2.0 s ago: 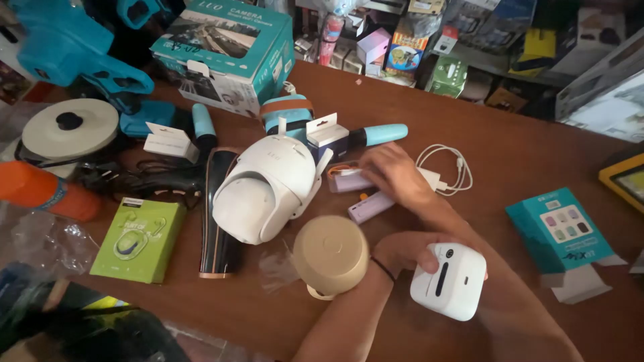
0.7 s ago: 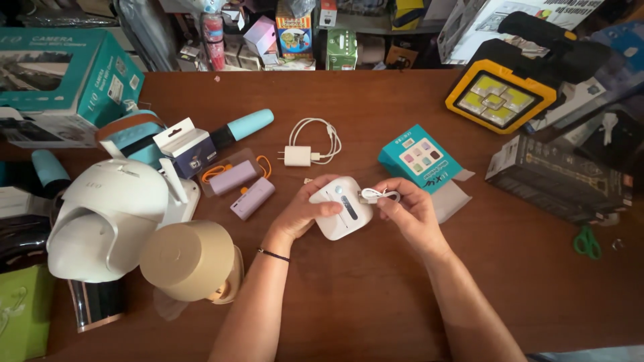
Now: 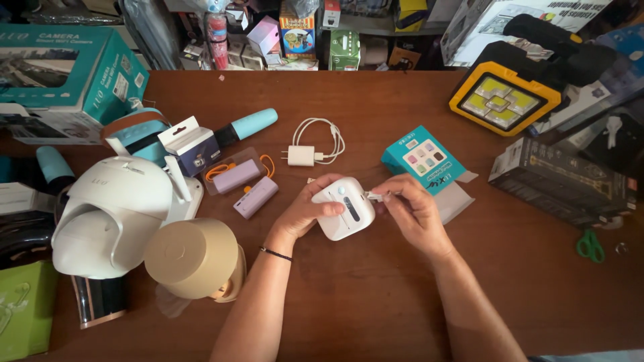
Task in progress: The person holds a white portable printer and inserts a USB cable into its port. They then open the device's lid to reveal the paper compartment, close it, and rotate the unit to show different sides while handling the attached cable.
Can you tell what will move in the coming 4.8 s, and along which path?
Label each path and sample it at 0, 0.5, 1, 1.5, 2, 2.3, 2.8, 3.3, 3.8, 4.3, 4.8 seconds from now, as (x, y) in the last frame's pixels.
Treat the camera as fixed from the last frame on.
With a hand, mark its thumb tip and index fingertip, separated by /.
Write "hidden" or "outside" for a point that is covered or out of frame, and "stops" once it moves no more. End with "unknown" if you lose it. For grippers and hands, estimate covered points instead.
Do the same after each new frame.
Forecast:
white portable printer: (343, 209) (343, 209) (344, 210) (344, 209) (339, 201) stops
short bundled white USB cable: (382, 197) (377, 197) (387, 202) (390, 205) (386, 206) (382, 206) (380, 208) (376, 205) (378, 204) (388, 206) (386, 210)
left hand: (344, 210)/(347, 182) (345, 210)/(350, 183) (344, 214)/(348, 184) (346, 220)/(345, 175) (346, 210)/(341, 174) stops
right hand: (387, 195)/(376, 191) (386, 198)/(375, 198) (378, 208)/(388, 204) (384, 210)/(385, 198) (378, 211)/(377, 201) (376, 210)/(375, 200) (373, 210)/(373, 202) (372, 208)/(369, 200) (372, 209)/(371, 199) (376, 207)/(377, 202) (378, 206)/(378, 207)

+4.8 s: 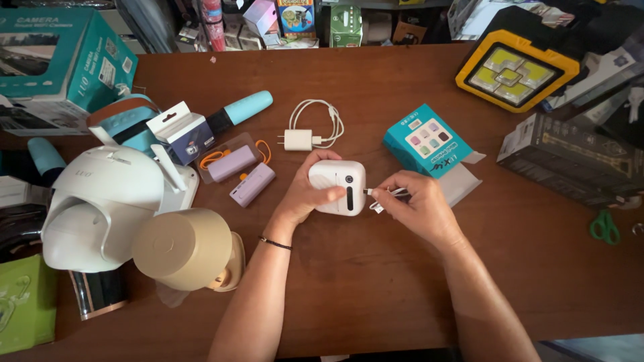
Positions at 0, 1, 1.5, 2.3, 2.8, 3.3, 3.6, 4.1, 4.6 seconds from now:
white portable printer: (337, 188) (339, 188) (341, 189) (340, 187) (340, 188) (331, 186) (347, 227) (308, 248) (333, 222)
short bundled white USB cable: (387, 197) (387, 195) (389, 195) (389, 193) (391, 195) (401, 175) (403, 161) (224, 162) (227, 158)
left hand: (347, 195)/(338, 160) (352, 197)/(339, 164) (352, 198)/(340, 164) (353, 197)/(339, 165) (352, 196)/(340, 164) (342, 192)/(331, 160) (346, 233)/(363, 197) (287, 255)/(346, 227) (313, 221)/(348, 184)
right hand: (378, 193)/(378, 194) (373, 193)/(375, 193) (375, 196)/(376, 195) (374, 194)/(373, 192) (375, 196)/(376, 194) (395, 174)/(395, 167) (394, 164)/(398, 158) (232, 167)/(216, 163) (333, 163)/(323, 151)

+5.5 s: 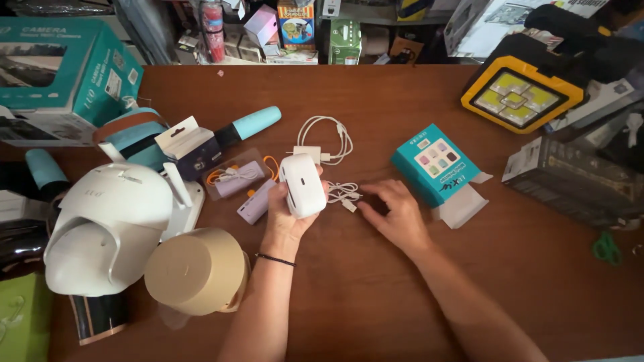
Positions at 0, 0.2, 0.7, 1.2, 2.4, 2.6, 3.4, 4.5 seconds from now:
white portable printer: (303, 185) (304, 184) (288, 182) (301, 183) (330, 195) (332, 195) (339, 201) (339, 202)
short bundled white USB cable: (343, 198) (343, 198) (359, 214) (355, 212) (382, 200) (381, 208) (385, 215) (386, 208)
left hand: (281, 186)/(309, 164) (281, 186)/(309, 165) (268, 183)/(289, 163) (279, 181)/(303, 162) (324, 195)/(333, 165) (332, 196)/(332, 166) (343, 206)/(340, 173) (346, 205)/(341, 173)
right hand: (358, 201)/(360, 186) (362, 199)/(363, 196) (374, 206)/(371, 202) (362, 206)/(360, 199) (381, 196)/(382, 190) (378, 204)/(371, 194) (374, 218)/(378, 211) (373, 215)/(374, 206)

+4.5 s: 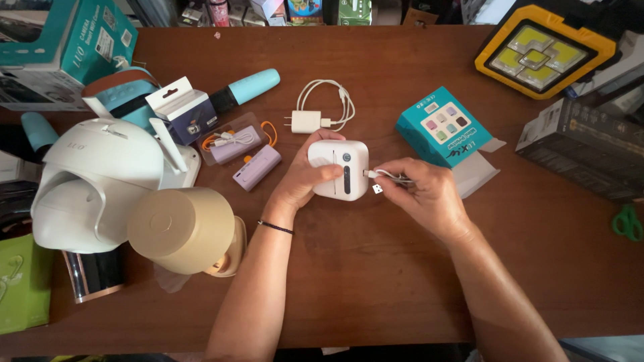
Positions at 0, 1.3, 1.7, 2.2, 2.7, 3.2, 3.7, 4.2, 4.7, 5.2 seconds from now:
white portable printer: (338, 170) (342, 171) (342, 171) (343, 164) (351, 142) (374, 152) (366, 150) (366, 151) (374, 166) (371, 167)
short bundled white USB cable: (388, 178) (384, 180) (385, 179) (391, 161) (394, 107) (366, 100) (364, 97) (366, 98) (344, 123) (339, 125)
left hand: (344, 173)/(341, 140) (352, 176)/(343, 143) (356, 176)/(344, 143) (351, 154)/(342, 136) (319, 128)/(334, 114) (373, 174)/(361, 137) (365, 166)/(343, 118) (365, 166)/(344, 116) (361, 172)/(354, 130) (366, 180)/(360, 142)
right hand: (374, 183)/(374, 173) (376, 180)/(373, 174) (377, 179)/(374, 174) (381, 166)/(382, 145) (376, 164)/(387, 140) (404, 144)/(398, 131) (378, 160)/(388, 129) (385, 149)/(388, 130) (398, 140)/(375, 142) (402, 146)/(380, 156)

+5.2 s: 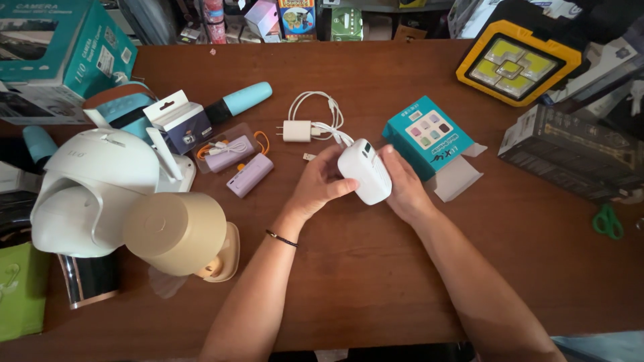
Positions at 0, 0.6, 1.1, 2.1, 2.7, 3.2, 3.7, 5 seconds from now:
white portable printer: (364, 172) (360, 166) (361, 172) (352, 169) (345, 179) (346, 181) (345, 182) (348, 187)
short bundled white USB cable: (333, 133) (331, 128) (332, 137) (325, 127) (355, 131) (359, 134) (362, 136) (369, 140)
left hand: (359, 184)/(353, 148) (365, 183)/(346, 141) (366, 185)/(351, 147) (347, 181)/(348, 143) (324, 162)/(360, 158) (325, 162)/(356, 168) (327, 162)/(354, 169) (334, 173)/(354, 177)
right hand: (392, 152)/(372, 161) (359, 181)/(363, 149) (360, 188)/(365, 150) (348, 204)/(377, 147) (369, 182)/(368, 172) (370, 180)/(377, 180) (370, 182)/(377, 185) (368, 186)/(373, 187)

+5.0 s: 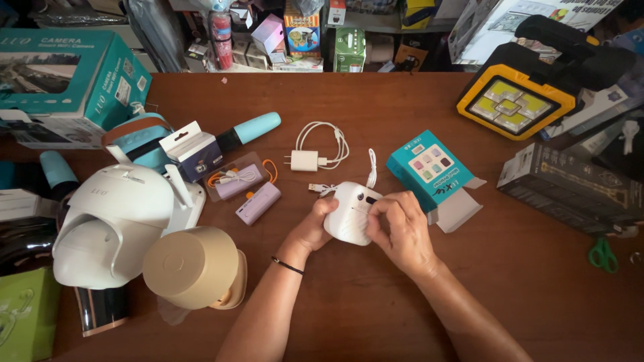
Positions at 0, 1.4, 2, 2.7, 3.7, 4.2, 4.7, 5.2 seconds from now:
white portable printer: (351, 213) (340, 198) (357, 202) (363, 199) (362, 212) (360, 216) (359, 208) (359, 208)
short bundled white USB cable: (372, 168) (363, 158) (390, 166) (332, 174) (323, 195) (322, 200) (319, 189) (322, 188)
left hand: (338, 199)/(357, 202) (317, 179)/(362, 182) (331, 188)/(345, 195) (363, 232)/(355, 172) (364, 242)/(362, 184) (361, 246)/(361, 187) (363, 233)/(358, 181) (366, 228)/(357, 180)
right hand: (371, 214)/(376, 215) (352, 245)/(380, 178) (352, 241)/(392, 178) (362, 234)/(379, 173) (362, 244)/(366, 189) (362, 246)/(367, 191) (360, 233)/(378, 171) (366, 230)/(378, 180)

